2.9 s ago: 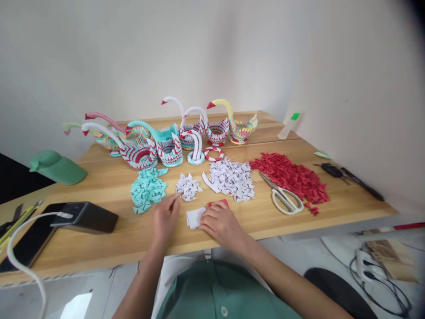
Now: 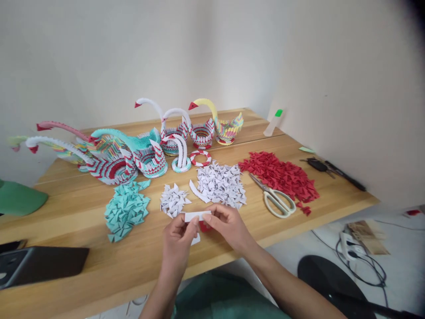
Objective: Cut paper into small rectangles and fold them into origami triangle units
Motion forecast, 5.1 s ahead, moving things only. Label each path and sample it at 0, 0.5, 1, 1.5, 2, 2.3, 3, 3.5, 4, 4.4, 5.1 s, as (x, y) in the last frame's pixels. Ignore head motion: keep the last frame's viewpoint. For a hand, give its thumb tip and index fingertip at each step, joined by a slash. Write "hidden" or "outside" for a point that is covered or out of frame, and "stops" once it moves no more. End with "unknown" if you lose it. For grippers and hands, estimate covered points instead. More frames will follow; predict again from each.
small white paper rectangle: (197, 216) (195, 216) (195, 213) (194, 213) (200, 222) (201, 225) (199, 222) (200, 223) (198, 226) (200, 220) (200, 219)
left hand: (197, 218)/(195, 230) (194, 217)/(193, 228) (189, 214)/(189, 226) (192, 214)/(193, 226) (197, 220)/(195, 235) (198, 224)/(197, 237) (197, 221)/(197, 233) (197, 223)/(198, 234) (189, 219)/(188, 231) (194, 224)/(192, 231) (191, 222)/(191, 229)
right hand: (203, 215)/(204, 221) (201, 215)/(206, 226) (200, 214)/(207, 226) (207, 215)/(209, 230) (222, 235)/(222, 246) (201, 223)/(204, 223) (201, 223)/(206, 231) (201, 224)/(206, 233) (199, 229)/(208, 235) (200, 222)/(209, 228) (199, 219)/(207, 225)

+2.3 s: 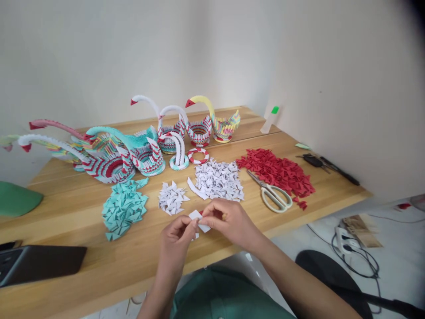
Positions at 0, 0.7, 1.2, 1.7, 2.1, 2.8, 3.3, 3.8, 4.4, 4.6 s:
small white paper rectangle: (199, 221) (197, 217) (198, 219) (196, 222) (199, 216) (198, 214) (193, 213) (194, 214) (201, 222) (200, 220)
left hand: (197, 219)/(196, 232) (196, 217)/(196, 229) (195, 218)/(196, 229) (187, 215)/(187, 227) (193, 220)/(191, 227) (189, 217)/(190, 225) (190, 211)/(189, 223) (193, 212)/(192, 224) (204, 223)/(198, 235) (202, 222)/(196, 235)
right hand: (199, 218)/(203, 219) (199, 218)/(204, 227) (200, 219)/(204, 228) (198, 224)/(206, 231) (198, 218)/(207, 224) (197, 214)/(205, 221) (202, 217)/(202, 217) (201, 220)/(206, 227) (197, 216)/(198, 222) (199, 212)/(200, 217)

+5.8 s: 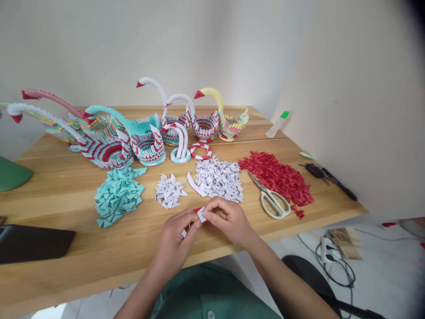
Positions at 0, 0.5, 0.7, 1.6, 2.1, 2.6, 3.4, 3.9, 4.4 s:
left hand: (199, 220)/(199, 233) (200, 222)/(200, 233) (201, 219)/(200, 228) (200, 212)/(198, 225) (195, 211)/(196, 220) (199, 212)/(198, 222) (199, 216)/(198, 224) stops
right hand: (204, 213)/(205, 216) (204, 213)/(199, 211) (203, 213)/(201, 214) (201, 201)/(203, 210) (197, 206)/(197, 208) (200, 207)/(202, 216) (201, 209)/(203, 217) (201, 209)/(202, 217) (204, 208)/(200, 214)

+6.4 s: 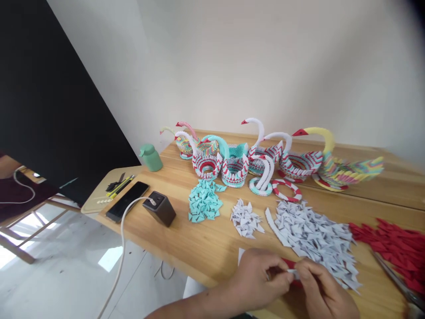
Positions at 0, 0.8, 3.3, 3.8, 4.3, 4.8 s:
small white paper rectangle: (294, 274) (295, 274) (240, 269) (282, 302) (267, 290) (269, 281)
left hand: (291, 279)/(292, 282) (290, 277)/(285, 284) (246, 271)/(240, 280) (274, 306)/outside (259, 289)/(258, 299) (268, 288)/(264, 278)
right hand: (299, 266)/(295, 272) (300, 263)/(290, 257) unknown

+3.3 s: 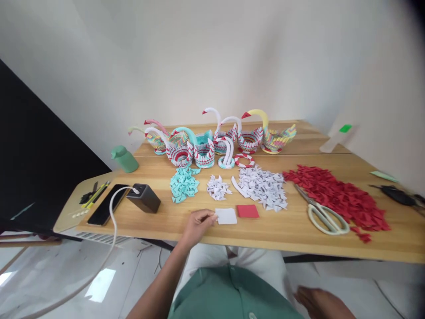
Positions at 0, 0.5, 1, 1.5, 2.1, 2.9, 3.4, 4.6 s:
small white paper rectangle: (215, 217) (237, 219) (231, 220) (231, 213) (230, 212) (229, 210) (229, 209) (233, 214)
left hand: (218, 215)/(217, 224) (234, 224)/(234, 235) (227, 222)/(228, 229) (231, 217)/(230, 215) (229, 212)/(230, 214) (227, 213)/(227, 221) (230, 215)/(229, 222) (231, 210)/(230, 217)

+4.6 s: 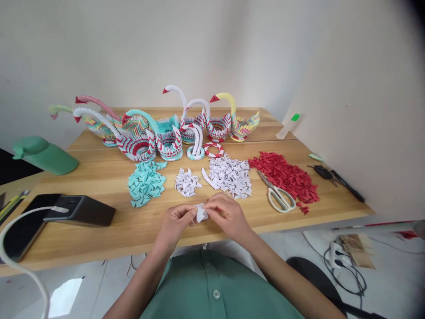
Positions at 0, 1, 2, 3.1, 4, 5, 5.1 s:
small white paper rectangle: (201, 213) (201, 209) (196, 202) (197, 208) stops
left hand: (199, 209)/(198, 215) (198, 207)/(196, 213) (192, 204)/(192, 210) (196, 208)/(195, 213) (203, 206)/(200, 214) (200, 203)/(198, 212) (198, 202)/(196, 213)

